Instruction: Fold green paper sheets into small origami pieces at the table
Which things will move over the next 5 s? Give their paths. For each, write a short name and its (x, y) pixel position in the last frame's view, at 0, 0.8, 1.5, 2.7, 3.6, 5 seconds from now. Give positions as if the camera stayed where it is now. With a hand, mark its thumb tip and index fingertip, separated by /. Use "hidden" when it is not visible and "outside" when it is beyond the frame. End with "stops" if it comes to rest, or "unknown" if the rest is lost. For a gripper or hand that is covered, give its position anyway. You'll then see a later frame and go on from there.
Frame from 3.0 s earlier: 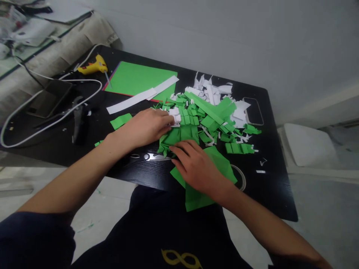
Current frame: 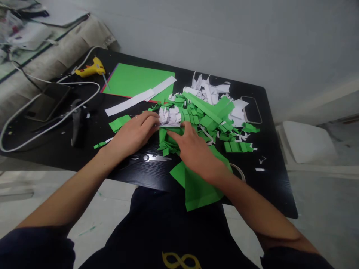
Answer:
left hand: (158, 127)/(159, 124) (150, 129)/(165, 129) (154, 134)/(160, 136) (152, 128)/(158, 129) (154, 124)/(160, 125) (160, 141)/(163, 128)
right hand: (187, 141)/(167, 131) (185, 143)/(162, 130) (183, 141)/(163, 128) (184, 133)/(168, 123) (186, 129)/(171, 116) (185, 134)/(177, 131)

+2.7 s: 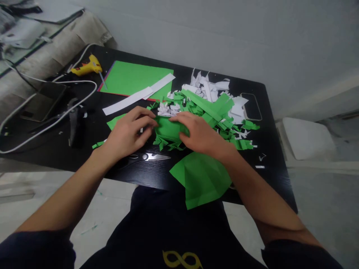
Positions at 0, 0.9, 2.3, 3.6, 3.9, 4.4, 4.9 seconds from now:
creased green paper sheet: (201, 179) (201, 179) (201, 179) (208, 177) (208, 174) (202, 174) (201, 184)
left hand: (151, 127)/(157, 128) (153, 122)/(159, 124) (159, 140)/(162, 127) (192, 164)/(195, 163) (189, 162)/(193, 165) (189, 158)/(182, 151) (189, 165)/(184, 158)
right hand: (183, 132)/(167, 122) (186, 127)/(170, 115) (184, 133)/(176, 129) (215, 185)/(215, 177) (226, 183)/(225, 181) (227, 167)/(222, 171) (223, 165)/(207, 183)

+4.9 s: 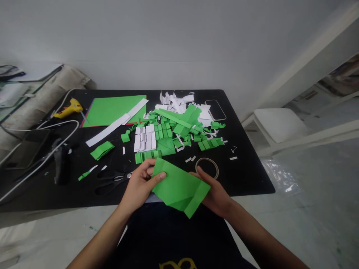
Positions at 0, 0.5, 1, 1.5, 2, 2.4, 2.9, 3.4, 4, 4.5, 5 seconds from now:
creased green paper sheet: (179, 187) (174, 190) (169, 196) (168, 197) (172, 195) (172, 198) (172, 200) (171, 205) (171, 192) (171, 189) (172, 189)
left hand: (167, 173)/(163, 168) (169, 173)/(163, 165) (158, 176)/(156, 170) (159, 175)/(159, 173) (167, 171)/(169, 175) (168, 167)/(168, 173) (165, 168)/(163, 175) (160, 172)/(156, 179) (153, 170)/(151, 168) (149, 167)/(149, 172) (148, 165)/(146, 172)
right hand: (196, 166)/(187, 185) (180, 188)/(173, 177) (189, 189)/(186, 165) (174, 176)/(171, 171) (170, 170)/(169, 174) (170, 169)/(170, 174) (173, 168)/(174, 173) (178, 170)/(180, 177) (187, 170)/(194, 170) (190, 164)/(189, 168) (192, 162)/(192, 167)

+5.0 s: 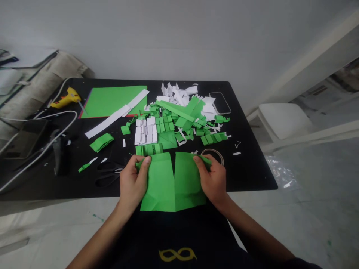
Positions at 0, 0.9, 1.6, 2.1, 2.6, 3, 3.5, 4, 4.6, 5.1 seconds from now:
creased green paper sheet: (173, 183) (172, 179) (150, 172) (167, 173) (172, 177) (171, 181) (173, 183) (173, 179) (176, 176) (178, 172)
green paper half sheet: hidden hidden (200, 160) (199, 151) stops
left hand: (148, 158)/(147, 166) (157, 169)/(158, 173) (146, 163)/(146, 168) (165, 168)/(164, 167) (161, 169)/(155, 175) (156, 170)/(163, 173) (164, 175)/(168, 173) (167, 173)/(164, 161) (166, 171)/(163, 161) (165, 170)/(165, 161)
right hand: (195, 156)/(194, 162) (195, 164)/(196, 169) (205, 148)/(207, 147) (173, 169)/(178, 174) (179, 167)/(185, 173) (191, 169)/(181, 172) (176, 174)/(175, 172) (176, 174)/(178, 170) (175, 171)/(181, 168) (180, 165)/(181, 156)

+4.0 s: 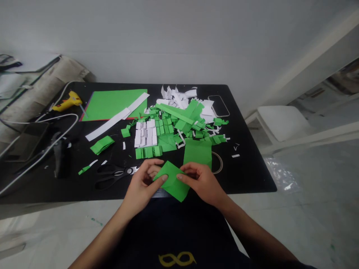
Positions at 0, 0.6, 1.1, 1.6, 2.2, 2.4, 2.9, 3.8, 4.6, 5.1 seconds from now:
creased green paper sheet: (173, 181) (176, 178) (178, 174) (176, 179) (177, 172) (175, 172) (177, 179) (170, 185) (170, 155) (176, 135)
left hand: (167, 175)/(164, 164) (165, 173)/(162, 163) (164, 173)/(165, 164) (171, 177)/(170, 172) (166, 172)/(163, 173) (174, 178)/(165, 170) (155, 176)/(160, 180) (152, 178)/(159, 187) (161, 151)/(163, 146) (172, 135)/(168, 120)
right hand: (176, 176)/(178, 172) (174, 173)/(180, 170) (179, 167)/(180, 158) (179, 176)/(174, 155) (182, 166)/(184, 175) (180, 167)/(181, 176) (195, 170)/(190, 172) (186, 179)/(187, 184) (174, 170)/(171, 146) (178, 141)/(175, 138)

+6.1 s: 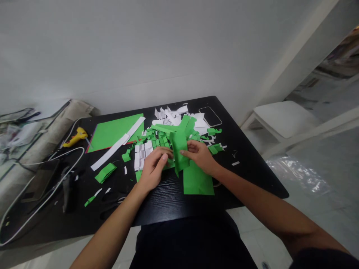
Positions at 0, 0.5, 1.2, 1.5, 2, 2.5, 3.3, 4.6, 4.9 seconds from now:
creased green paper sheet: (179, 152) (175, 155) (174, 154) (175, 155) (176, 153) (175, 205) (172, 192) (171, 191) (171, 188)
left hand: (168, 154)/(172, 158) (174, 157)/(168, 155) (172, 154)/(164, 151) (176, 157)/(171, 157) (180, 165)/(176, 158) (174, 220)/(173, 200) (160, 202)/(153, 191) (157, 201)/(162, 198) (161, 189)/(164, 186)
right hand: (178, 152)/(183, 149) (177, 154)/(179, 150) (176, 156)/(182, 150) (176, 158)/(181, 146) (181, 159)/(180, 143) (186, 207)/(182, 192) (181, 198)/(186, 190) (188, 188)/(188, 188) (177, 190)/(179, 189)

